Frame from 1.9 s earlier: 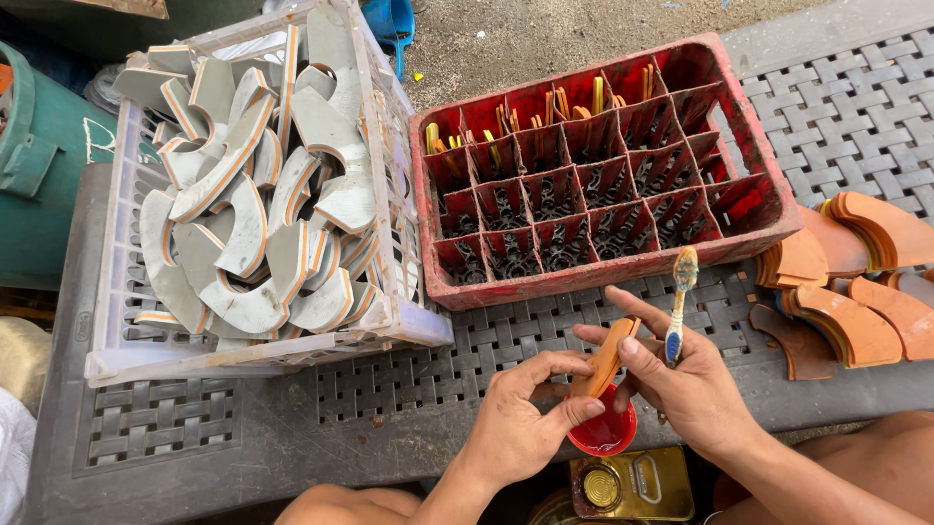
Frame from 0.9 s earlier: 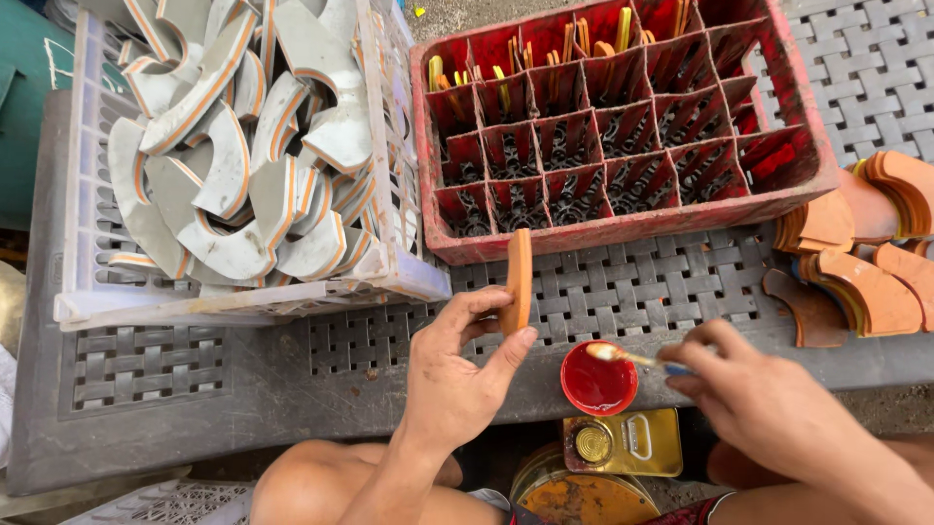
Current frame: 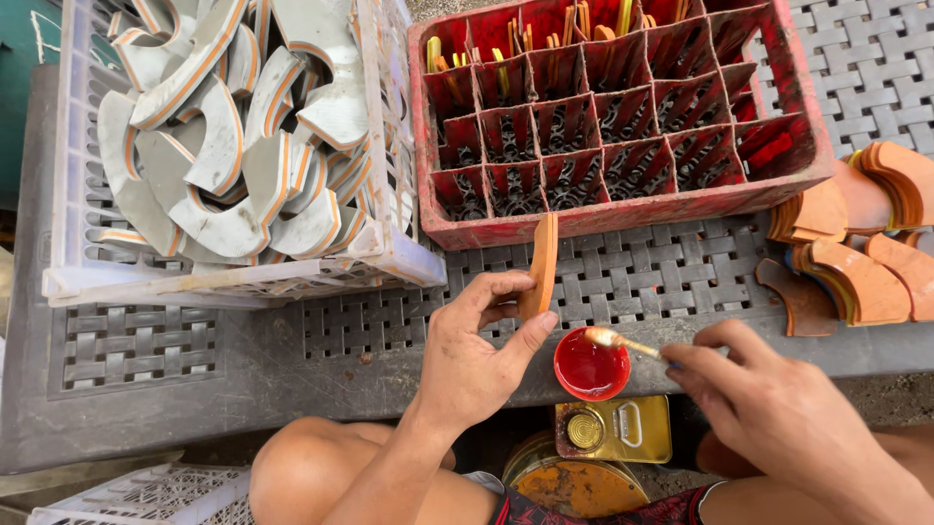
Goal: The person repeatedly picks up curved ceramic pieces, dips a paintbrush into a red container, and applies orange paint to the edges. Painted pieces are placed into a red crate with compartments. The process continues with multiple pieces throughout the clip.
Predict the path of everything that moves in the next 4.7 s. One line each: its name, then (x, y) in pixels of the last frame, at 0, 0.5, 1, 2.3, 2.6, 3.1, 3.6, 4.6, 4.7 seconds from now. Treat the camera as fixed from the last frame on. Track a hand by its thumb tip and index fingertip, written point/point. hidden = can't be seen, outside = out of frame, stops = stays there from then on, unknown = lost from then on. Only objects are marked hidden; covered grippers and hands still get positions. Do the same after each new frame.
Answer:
toothbrush with blue and white handle: (642, 349) (628, 426) (804, 265) (727, 210) (637, 280) (646, 272) (673, 236) (655, 318) (642, 309)
stack of curved orange pieces: (541, 268) (547, 272) (553, 271) (566, 296) (563, 291) (553, 289) (567, 297) (555, 307) (553, 307)
left hand: (551, 320)/(532, 282) (556, 320)/(539, 285) (540, 305)/(543, 274) (561, 343)/(561, 294) (565, 335)/(533, 263) (555, 335)/(520, 271) (554, 346)/(537, 288) (553, 335)/(581, 302) (548, 331)/(579, 309)
right hand: (684, 390)/(671, 360) (663, 432)/(655, 423) (829, 286)/(795, 263) (734, 230)/(746, 195) (663, 304)/(662, 279) (665, 291)/(657, 262) (691, 266)/(694, 231) (608, 357)/(621, 298) (636, 341)/(639, 287)

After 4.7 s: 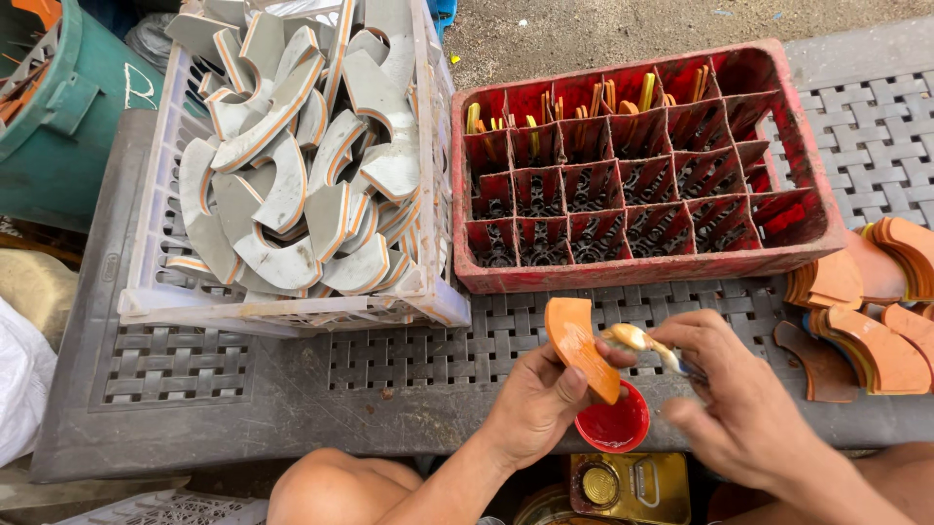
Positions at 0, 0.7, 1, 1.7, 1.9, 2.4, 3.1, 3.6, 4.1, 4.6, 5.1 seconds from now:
toothbrush with blue and white handle: (664, 354) (674, 347) (686, 353) (668, 324) (657, 347) (643, 332) (664, 326) (670, 305) (674, 305) (639, 353) (679, 334)
stack of curved orange pieces: (578, 347) (599, 381) (591, 372) (590, 371) (599, 379) (587, 326) (581, 332) (594, 342) (568, 328) (576, 333) (564, 328)
left hand: (573, 370)/(603, 351) (581, 401)/(622, 395) (573, 397)/(615, 385) (577, 394)/(615, 386) (581, 406)/(625, 393) (579, 365)/(560, 324) (571, 372)/(551, 331) (576, 380)/(561, 338) (566, 368)/(542, 328) (567, 374)/(548, 334) (571, 360)/(577, 326)
right hand: (657, 385)/(661, 334) (681, 363)/(663, 333) (684, 369)/(671, 339) (683, 347)/(685, 313) (667, 359)/(659, 329) (671, 357)/(672, 330) (678, 334)/(677, 311) (696, 322)/(696, 300) (693, 323)/(697, 308) (657, 358)/(652, 336) (612, 389)/(638, 351)

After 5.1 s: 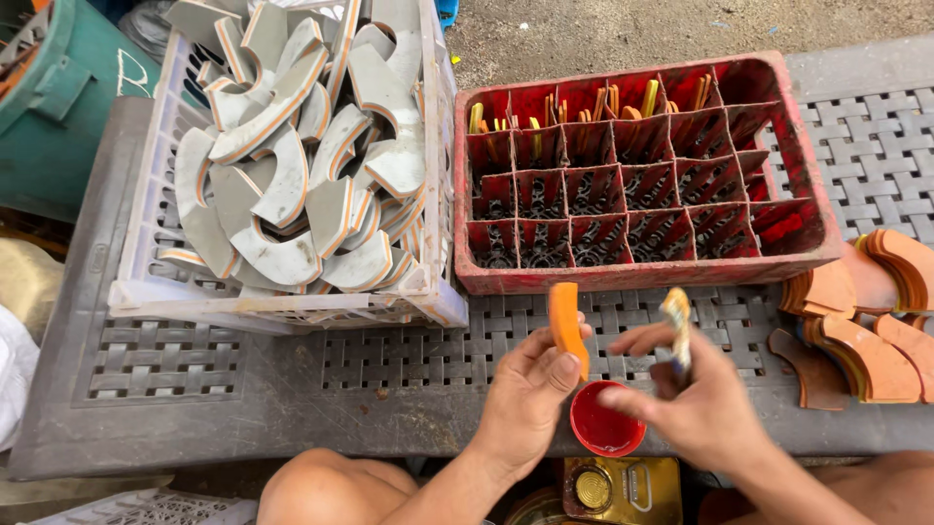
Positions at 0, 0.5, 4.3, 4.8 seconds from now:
toothbrush with blue and white handle: (682, 335) (701, 355) (674, 80) (678, 82)
stack of curved orange pieces: (568, 328) (556, 344) hidden hidden
right hand: (614, 390)/(640, 351) (612, 382)/(613, 343) (711, 94)/(686, 76) (708, 102)/(694, 80)

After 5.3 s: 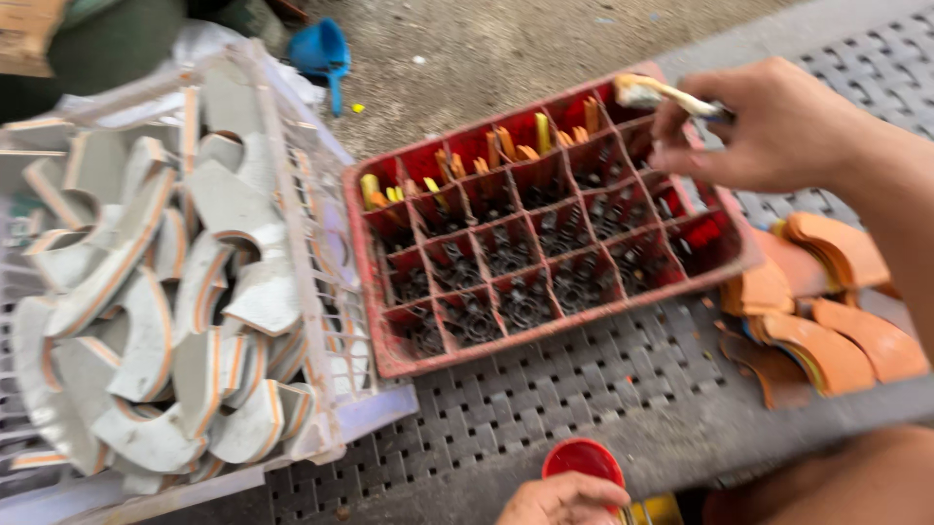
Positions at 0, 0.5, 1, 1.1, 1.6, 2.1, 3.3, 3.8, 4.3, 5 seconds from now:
toothbrush with blue and white handle: (683, 101) (742, 383) (690, 381) (719, 355) (718, 352) (646, 364) (632, 466) (638, 517) outside (614, 395)
stack of curved orange pieces with dark stains: (769, 367) (769, 367) (717, 413) (707, 422) (591, 435) (583, 425) (503, 435) (502, 432) (506, 430) (555, 463)
right hand: (677, 174)/(679, 145) (772, 406)/(769, 377) (730, 398)/(734, 371) (711, 418)/(721, 379) (636, 402)/(636, 380) (589, 409)/(584, 357) (664, 507)/(654, 473) outside/(670, 512) outside (635, 431)/(618, 397)

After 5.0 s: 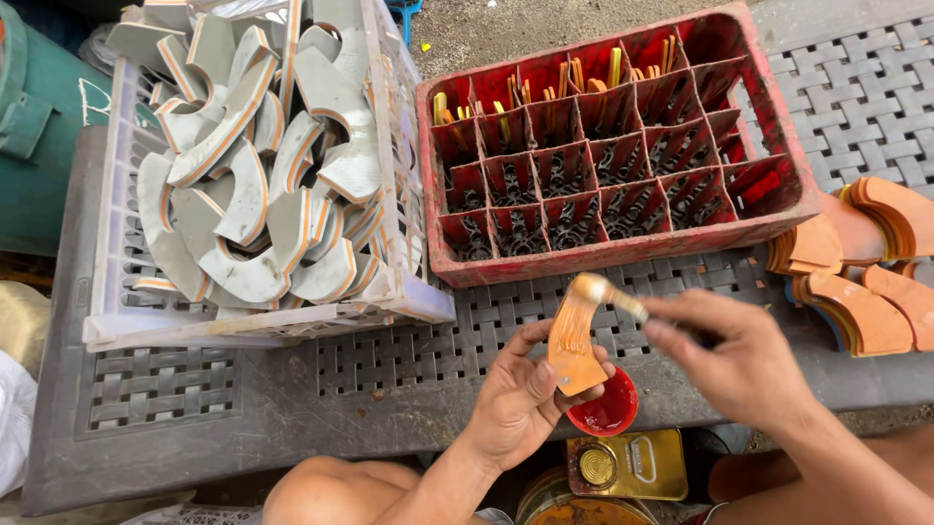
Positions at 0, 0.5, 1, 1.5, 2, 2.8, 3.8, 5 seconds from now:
toothbrush with blue and white handle: (635, 308) (617, 363) (672, 260) (605, 359) (641, 308) (603, 353) (696, 377) (647, 437)
stack of curved orange pieces with dark stains: (575, 337) (574, 336) (574, 348) (566, 326) (567, 326) (562, 327) (575, 348) (513, 310)
left hand: (547, 366)/(563, 324) (545, 371)/(562, 325) (550, 382)/(563, 331) (574, 368)/(530, 295) (572, 370)/(544, 307) (572, 376)/(527, 300) (586, 388)/(591, 331) (515, 328)/(540, 312)
right hand: (651, 340)/(638, 311) (646, 359)/(632, 328) (682, 297)/(682, 262) (641, 375)/(624, 344) (663, 342)/(650, 312) (640, 372)/(622, 343) (609, 391)/(649, 377) (686, 457)/(672, 446)

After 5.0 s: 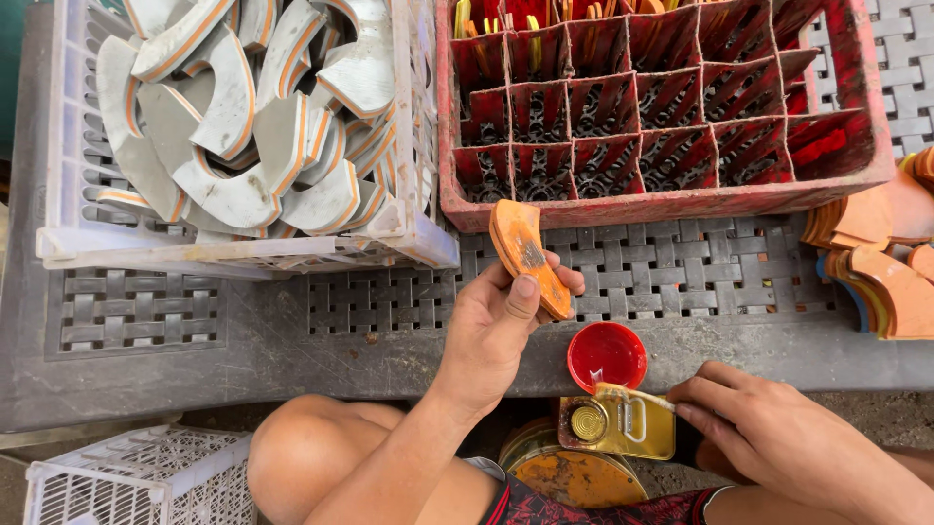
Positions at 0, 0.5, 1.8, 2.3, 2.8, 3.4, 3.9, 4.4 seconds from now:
toothbrush with blue and white handle: (649, 398) (828, 267) (656, 321) (691, 276) (672, 255) (635, 303) (662, 271) (665, 284)
stack of curved orange pieces with dark stains: (527, 260) (574, 292) (587, 326) (587, 325) (594, 332) (589, 276) (595, 287) (599, 296)
left hand: (529, 279)/(555, 263) (561, 310)/(601, 308) (570, 346)/(617, 333) (563, 347)/(617, 338) (568, 354)/(621, 348) (578, 323)/(558, 275) (579, 333)/(562, 284) (581, 339)/(563, 291)
right hand: (689, 420)/(674, 408) (837, 307)/(809, 288) (694, 320)/(689, 286) (700, 309)/(695, 273) (694, 287)/(694, 260) (663, 326)/(659, 302) (684, 304)/(682, 280) (696, 303)/(692, 278)

